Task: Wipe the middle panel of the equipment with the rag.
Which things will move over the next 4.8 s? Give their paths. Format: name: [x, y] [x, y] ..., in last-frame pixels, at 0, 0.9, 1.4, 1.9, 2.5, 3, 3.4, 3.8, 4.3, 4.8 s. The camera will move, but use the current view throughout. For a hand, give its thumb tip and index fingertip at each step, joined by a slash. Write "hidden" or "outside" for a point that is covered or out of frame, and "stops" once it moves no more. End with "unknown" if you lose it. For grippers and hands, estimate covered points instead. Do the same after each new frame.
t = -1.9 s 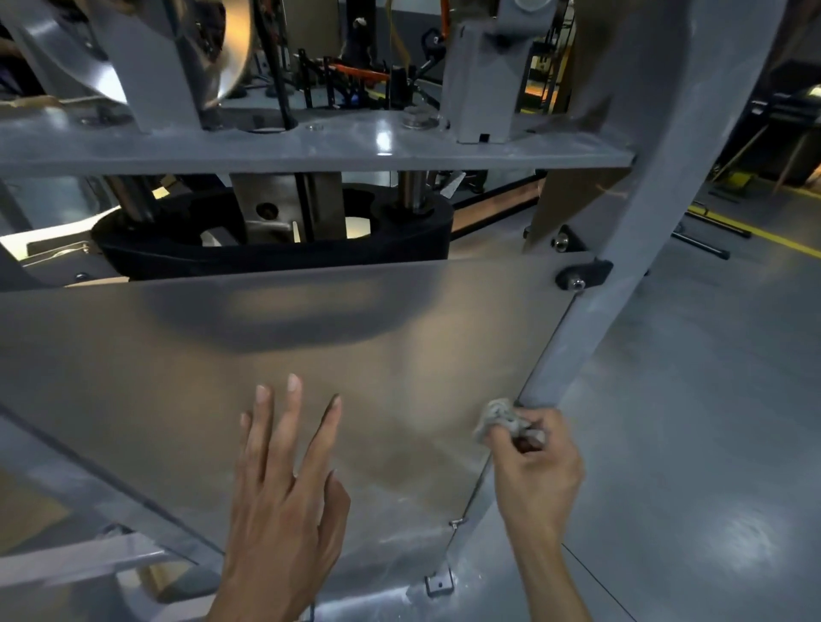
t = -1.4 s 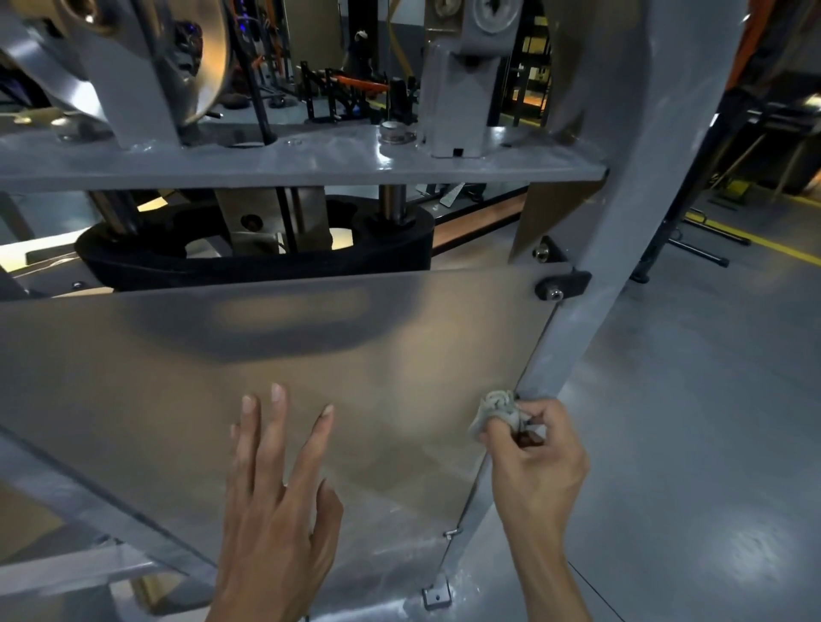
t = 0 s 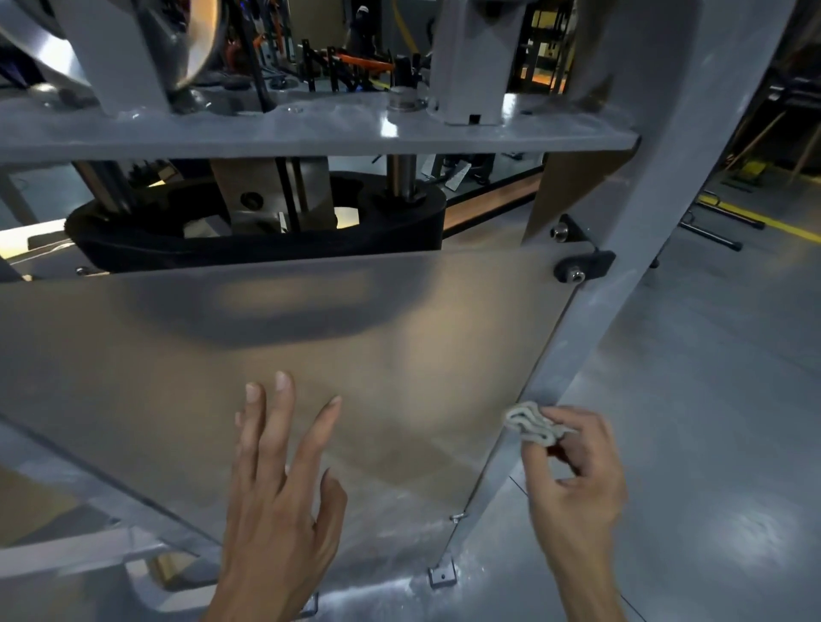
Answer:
small gray rag: [532, 423] [496, 408] [494, 428] [484, 454] [490, 435] [461, 443] [489, 442] [357, 458] [368, 456] [378, 459]
left hand: [323, 469]/[329, 400] [307, 490]/[329, 415] [318, 484]/[330, 412] [322, 476]/[331, 406] [309, 482]/[328, 412] [309, 483]/[324, 413] [242, 511]/[249, 441] [175, 535]/[180, 459] [123, 552]/[108, 472] [99, 557]/[67, 473]
right hand: [533, 435]/[539, 415] [498, 413]/[499, 402] [501, 440]/[501, 427] [487, 459]/[490, 454] [492, 445]/[495, 434] [455, 453]/[464, 437] [488, 453]/[497, 435] [357, 466]/[362, 454] [372, 465]/[373, 451] [386, 469]/[376, 455]

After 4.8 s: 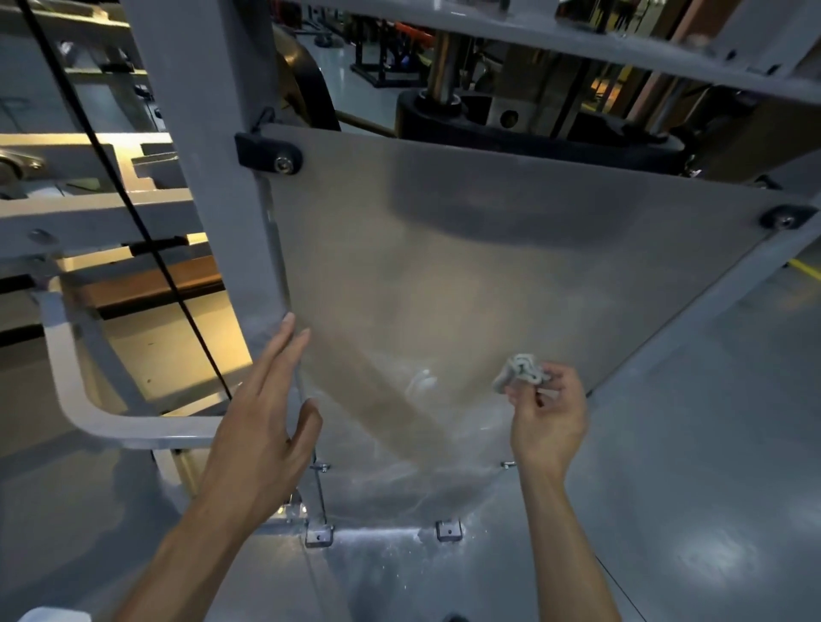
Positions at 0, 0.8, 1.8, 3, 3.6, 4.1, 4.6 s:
small gray rag: [523, 372] [416, 369] [327, 353] [415, 334] [385, 351] [321, 380] [308, 397]
left hand: [312, 402]/[304, 326] [302, 396]/[289, 323] [279, 390]/[267, 329] [268, 395]/[260, 338] [256, 417]/[252, 360] [231, 455]/[228, 399] [233, 482]/[227, 428]
right hand: [523, 384]/[532, 364] [417, 376]/[423, 370] [329, 364]/[333, 358] [423, 338]/[432, 334] [394, 356]/[402, 355] [327, 389]/[328, 387] [314, 402]/[323, 408]

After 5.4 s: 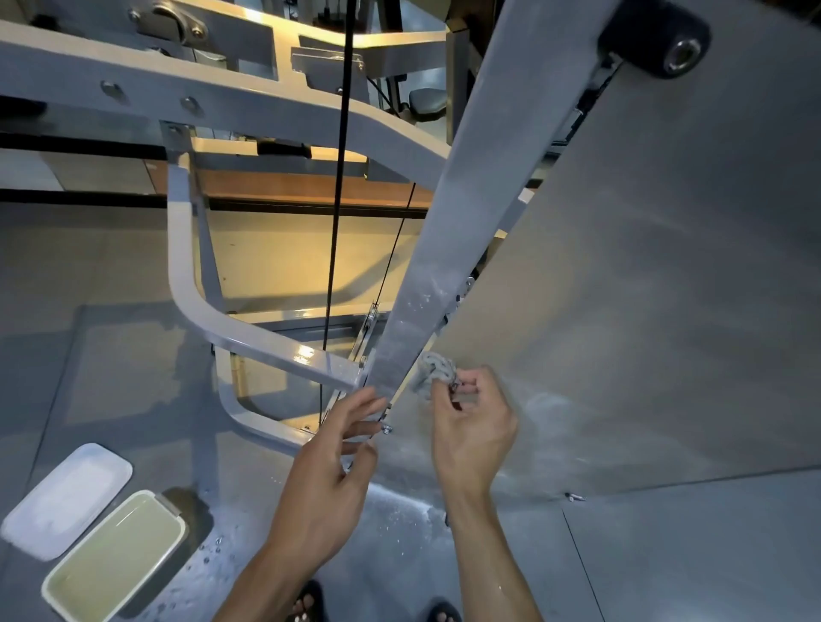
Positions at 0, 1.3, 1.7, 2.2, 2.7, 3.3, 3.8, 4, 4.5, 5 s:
small gray rag: [436, 371] [460, 381] [483, 389] [500, 400] [500, 400] [479, 380] [493, 389] [554, 412] [579, 415] [546, 404]
left hand: [362, 443]/[376, 392] [460, 401]/[461, 380] [477, 397]/[488, 383] [505, 404]/[509, 392] [503, 403]/[506, 394] [482, 381]/[483, 374] [495, 389]/[496, 385] [549, 410]/[556, 413] [577, 415]/[582, 415] [541, 403]/[548, 400]
right hand: [439, 378]/[448, 385] [499, 444]/[488, 406] [491, 456]/[493, 438] [509, 479]/[508, 466] [528, 481]/[537, 471] [645, 452]/[681, 409] [682, 460]/[701, 408] [730, 468]/[756, 415] [769, 480]/[787, 429] [771, 474]/[790, 441]

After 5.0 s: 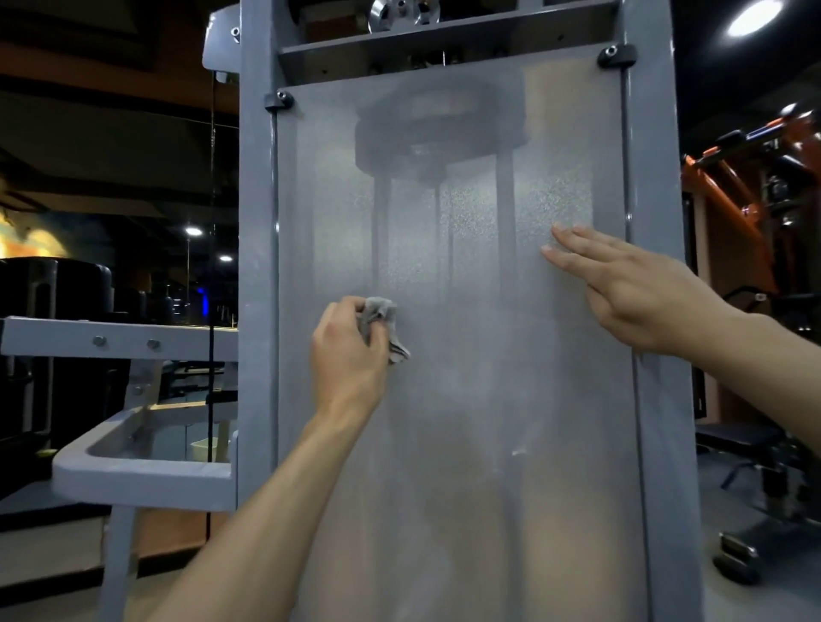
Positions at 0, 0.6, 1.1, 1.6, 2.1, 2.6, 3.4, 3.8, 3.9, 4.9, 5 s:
small gray rag: [380, 322] [437, 315] [547, 331] [602, 334] [634, 353] [635, 401] [612, 361] [633, 488] [629, 445] [614, 404] [609, 412]
left hand: [372, 319]/[375, 312] [428, 310]/[436, 297] [540, 334]/[551, 319] [592, 340]/[599, 323] [630, 351]/[625, 341] [629, 407]/[636, 397] [586, 375]/[594, 359] [609, 545]/[618, 502] [607, 487]/[614, 451] [597, 406]/[594, 399] [596, 409]/[595, 400]
right hand: [591, 280]/[548, 238] [602, 270]/[560, 245] [632, 278]/[573, 245] [628, 269]/[568, 240] [633, 266]/[567, 239] [639, 272]/[572, 240] [639, 274]/[573, 238] [640, 287]/[575, 243] [642, 288]/[576, 245] [642, 399]/[645, 408] [619, 440]/[630, 449]

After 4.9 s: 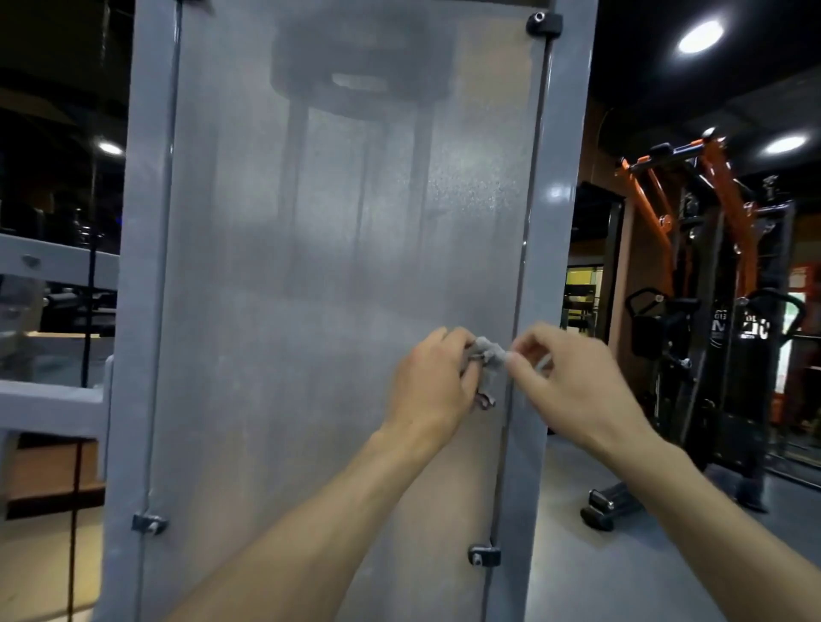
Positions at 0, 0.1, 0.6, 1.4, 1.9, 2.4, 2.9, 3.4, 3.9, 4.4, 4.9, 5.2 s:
small gray rag: [486, 355] [480, 362] [466, 380] [436, 328] [424, 322] [414, 330] [396, 320] [281, 309] [340, 308] [390, 304] [329, 299] [285, 304]
left hand: [474, 357]/[473, 351] [472, 359]/[472, 352] [411, 433]/[452, 384] [237, 429]/[260, 393] [175, 444]/[199, 397] [156, 460]/[172, 416] [158, 461]/[160, 412] [158, 460]/[162, 410] [158, 462]/[157, 407] [161, 466]/[157, 409] [168, 465]/[173, 416] [164, 458]/[164, 414]
right hand: [506, 351]/[508, 359] [481, 385]/[489, 393] [442, 371]/[462, 394] [429, 329]/[436, 337] [421, 326]/[428, 327] [416, 320]/[426, 329] [401, 315]/[407, 319] [294, 319]/[295, 306] [337, 306]/[353, 304] [396, 303]/[403, 294] [331, 298]/[340, 292] [292, 301]/[298, 290]

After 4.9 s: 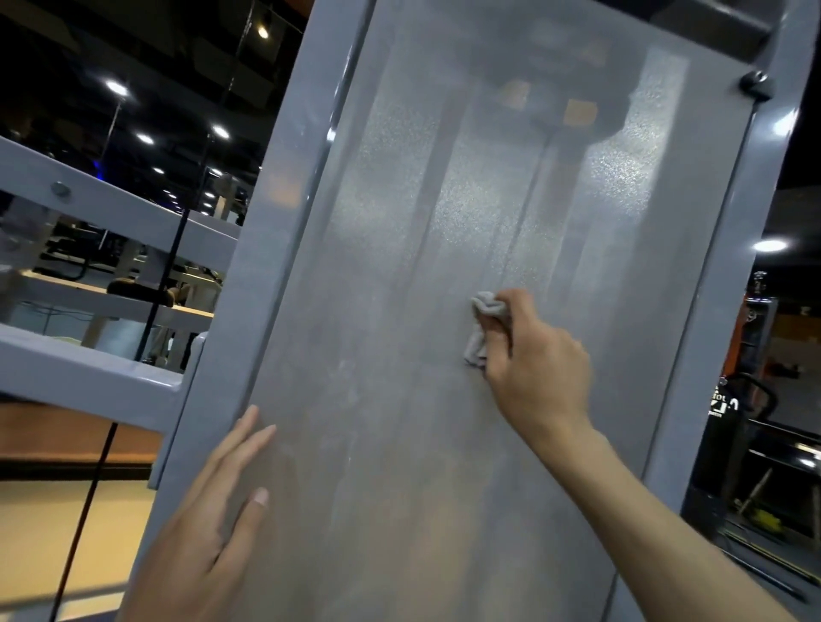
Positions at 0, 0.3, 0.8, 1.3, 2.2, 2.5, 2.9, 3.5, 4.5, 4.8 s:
small gray rag: [485, 321] [433, 316] [326, 284] [326, 241] [267, 338] [241, 385] [271, 331] [297, 349] [490, 396] [388, 348]
left hand: [270, 489]/[287, 427] [267, 480]/[272, 422] [248, 477]/[249, 410] [241, 479]/[245, 410] [234, 474]/[241, 410] [220, 469]/[223, 413] [207, 475]/[218, 423] [217, 478]/[231, 421] [255, 490]/[274, 426] [259, 485]/[273, 426]
right hand: [489, 320]/[501, 315] [444, 315]/[453, 303] [334, 289]/[346, 281] [327, 223]/[345, 226] [298, 348]/[295, 323] [293, 406]/[271, 379] [312, 368]/[300, 335] [318, 356]/[322, 345] [490, 404]/[510, 398] [392, 371]/[408, 353]

